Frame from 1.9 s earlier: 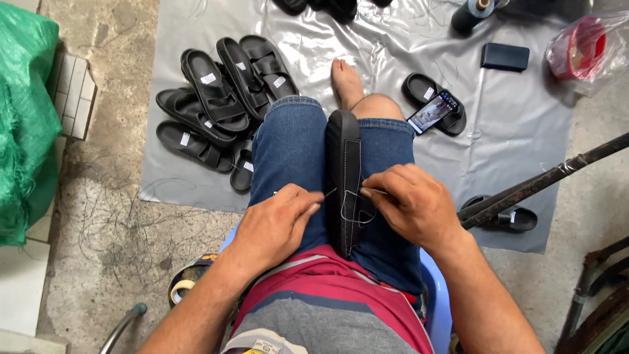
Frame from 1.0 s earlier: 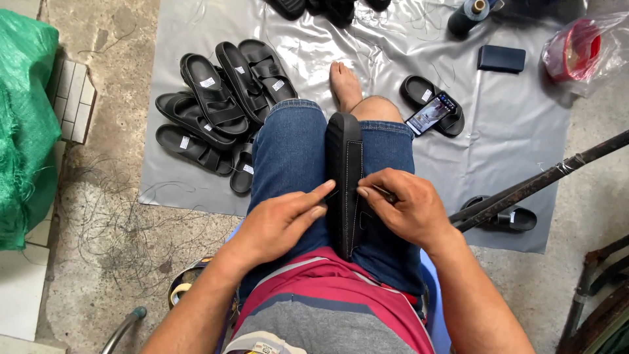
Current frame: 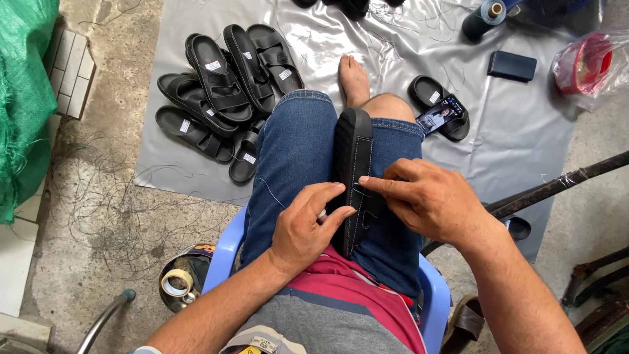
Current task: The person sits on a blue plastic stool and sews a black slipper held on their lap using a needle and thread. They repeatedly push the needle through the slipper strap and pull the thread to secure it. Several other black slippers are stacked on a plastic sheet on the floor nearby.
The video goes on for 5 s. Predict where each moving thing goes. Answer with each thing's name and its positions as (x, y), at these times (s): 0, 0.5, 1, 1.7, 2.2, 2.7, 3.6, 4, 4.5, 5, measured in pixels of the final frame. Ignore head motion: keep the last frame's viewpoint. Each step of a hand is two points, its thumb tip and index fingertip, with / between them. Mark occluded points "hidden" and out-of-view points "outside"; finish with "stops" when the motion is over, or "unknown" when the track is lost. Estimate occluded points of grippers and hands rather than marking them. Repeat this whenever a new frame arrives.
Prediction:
sewing awl needle: (358, 184) (354, 182) (350, 181) (356, 183) (354, 180) (362, 185) (376, 194) (378, 192) (381, 190) (390, 184)
thin sewing thread: (275, 198) (275, 200) (275, 200) (341, 187) (340, 180) (382, 185) (368, 194) (381, 203) (364, 197) (342, 187)
left hand: (352, 208)/(345, 187) (348, 209)/(347, 189) (352, 209)/(350, 187) (297, 196)/(308, 197) (332, 187)/(328, 170) (327, 192)/(361, 162) (355, 217)/(360, 207) (353, 215)/(358, 206) (329, 193)/(337, 173) (340, 213)/(349, 167)
right hand: (389, 194)/(365, 183) (382, 196)/(360, 182) (373, 185)/(363, 180) (369, 193)/(364, 180) (368, 194)/(361, 178) (430, 191)/(406, 161) (378, 200)/(384, 189) (514, 186)/(524, 217) (383, 193)/(382, 187) (374, 171)/(372, 168)

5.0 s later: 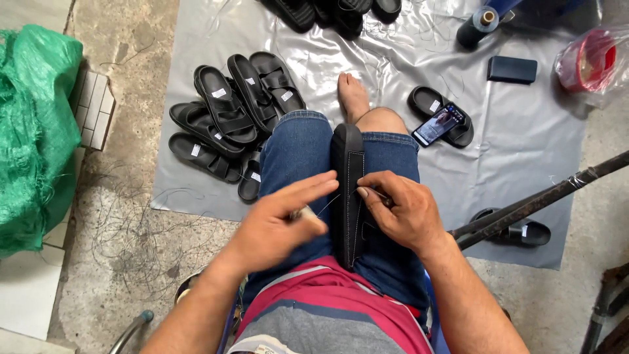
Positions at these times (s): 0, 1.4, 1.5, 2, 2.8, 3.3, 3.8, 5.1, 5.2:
sewing awl needle: (379, 197) (350, 192) (351, 192) (349, 191) (346, 190) (345, 188) hidden hidden hidden
thin sewing thread: (329, 203) hidden hidden (273, 215) (333, 203) (331, 193) (371, 195) (377, 215) (381, 206)
left hand: (328, 228)/(335, 183) (344, 212)/(337, 194) (343, 212)/(337, 193) (344, 217)/(343, 199) (319, 215)/(321, 207) (322, 195)/(323, 182) (341, 203)/(352, 175) (355, 224)/(359, 217) (352, 220)/(356, 213)
right hand: (363, 186)/(361, 183) (380, 200)/(356, 190) (382, 201)/(356, 189) (381, 203)/(355, 190) (367, 202)/(358, 191) (363, 202)/(354, 189) (422, 199)/(393, 174) (533, 173)/(529, 178) (499, 173)/(510, 166)

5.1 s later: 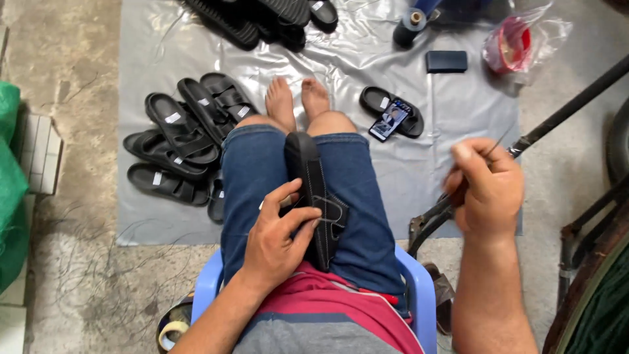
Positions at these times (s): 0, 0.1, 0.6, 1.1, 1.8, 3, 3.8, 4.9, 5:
black slipper with white stitching: (313, 201) (310, 199) (300, 202) (302, 192) (302, 194) (302, 192) (297, 195) (307, 196) (308, 196)
sewing awl needle: hidden hidden (320, 189) (330, 182) (315, 183) (306, 183) (298, 185) hidden hidden
thin sewing thread: (332, 208) (335, 200) (308, 209) (287, 194) (254, 206) (232, 215) (287, 198) (330, 185) (333, 187)
left hand: (314, 221)/(316, 213) (311, 218)/(313, 211) (275, 224)/(281, 206) (295, 217)/(284, 179) (205, 182)/(194, 165) (305, 213)/(300, 195) (283, 213)/(285, 199) (273, 202)/(302, 175) (296, 200)/(306, 171)
right hand: (458, 146)/(457, 152) (431, 151)/(437, 143) (310, 187)/(306, 181) (316, 178)/(313, 173) (341, 191)/(323, 179) (332, 185)/(311, 181) (318, 189)/(310, 184) (371, 186)/(342, 161) (377, 183)/(345, 165)

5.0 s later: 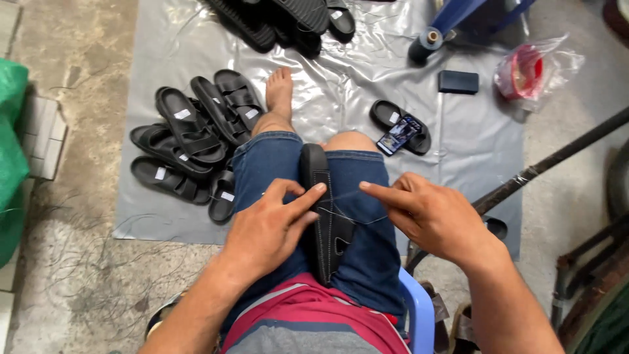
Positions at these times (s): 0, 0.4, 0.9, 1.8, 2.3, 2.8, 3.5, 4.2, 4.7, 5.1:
sewing awl needle: hidden (365, 216) (332, 213) (347, 199) (350, 196) (337, 197) (320, 199) (320, 197) (312, 197) (312, 195)
thin sewing thread: (349, 206) (344, 209) (327, 210) (325, 208) (312, 206) (300, 205) (241, 229) (245, 234) (293, 213) (303, 200)
left hand: (311, 216)/(324, 188) (328, 210)/(333, 205) (323, 234)/(324, 227) (289, 220)/(295, 214) (317, 239)/(302, 196) (242, 197)/(252, 212) (316, 223)/(304, 202) (317, 226)/(310, 203) (269, 228)/(273, 222) (294, 205)/(295, 182)
right hand: (393, 206)/(363, 185) (361, 235)/(355, 175) (333, 218)/(336, 207) (341, 199)/(337, 193) (333, 192)/(331, 186) (344, 221)/(338, 183) (350, 204)/(323, 197) (338, 200)/(326, 198) (334, 204)/(324, 198) (337, 206)/(322, 193)

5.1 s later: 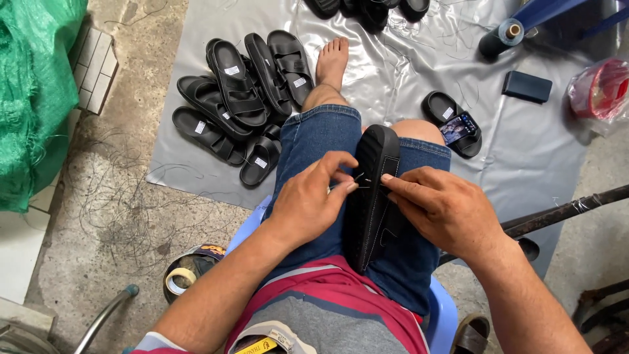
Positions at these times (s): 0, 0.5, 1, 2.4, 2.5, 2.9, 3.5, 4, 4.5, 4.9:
black slipper with white stitching: (372, 198) (376, 199) (382, 202) (379, 200) (378, 200) (383, 202) (379, 202) (380, 202) (381, 202) (386, 205)
sewing awl needle: (372, 180) hidden hidden (386, 197) (386, 196) (388, 196) (391, 196) (397, 197) (403, 198) (418, 177)
thin sewing thread: (361, 183) (407, 195) hidden (384, 194) (383, 194) (394, 197) (385, 200) (394, 201) (389, 196) (373, 196)
left hand: (350, 186)/(355, 162) (363, 200)/(384, 166) (375, 195)/(381, 189) (369, 217)/(385, 213) (369, 217)/(385, 213) (370, 219)/(385, 213) (364, 219)/(380, 212) (364, 218)/(379, 213) (363, 217)/(377, 194) (349, 227)/(366, 236)
right hand: (396, 196)/(384, 180) (460, 211)/(427, 177) (390, 203)/(387, 198) (394, 202)/(397, 199) (392, 202)/(396, 201) (408, 203)/(411, 186) (406, 209)/(403, 197) (460, 207)/(462, 191) (403, 202)/(403, 197) (399, 172)/(400, 167)

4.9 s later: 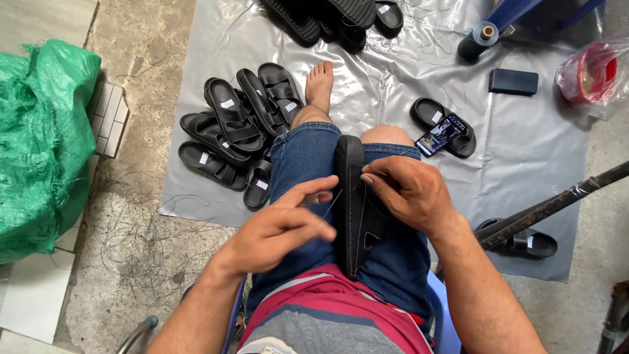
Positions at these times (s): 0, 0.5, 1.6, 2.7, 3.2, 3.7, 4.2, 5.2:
black slipper with white stitching: (353, 206) (352, 204) (347, 203) (343, 199) (340, 201) (342, 203) (347, 200) (349, 204)
sewing awl needle: (383, 177) (381, 177) (351, 182) (347, 180) (345, 178) (341, 179) (349, 182) (365, 188)
thin sewing thread: (335, 198) hidden hidden (276, 211) (330, 193) (330, 185) (377, 191) (356, 199)
left hand: (317, 229)/(332, 235) (344, 207)/(343, 181) (343, 210)/(333, 182) (344, 209)/(337, 188) (313, 205)/(320, 198) (323, 187)/(321, 165) (339, 198)/(353, 168) (343, 209)/(347, 205)
right hand: (366, 174)/(366, 170) (362, 173)/(362, 167) (382, 190)/(354, 179) (369, 181)/(352, 177) (367, 187)/(355, 178) (360, 189)/(353, 182) (425, 185)/(399, 163) (367, 202)/(380, 199)

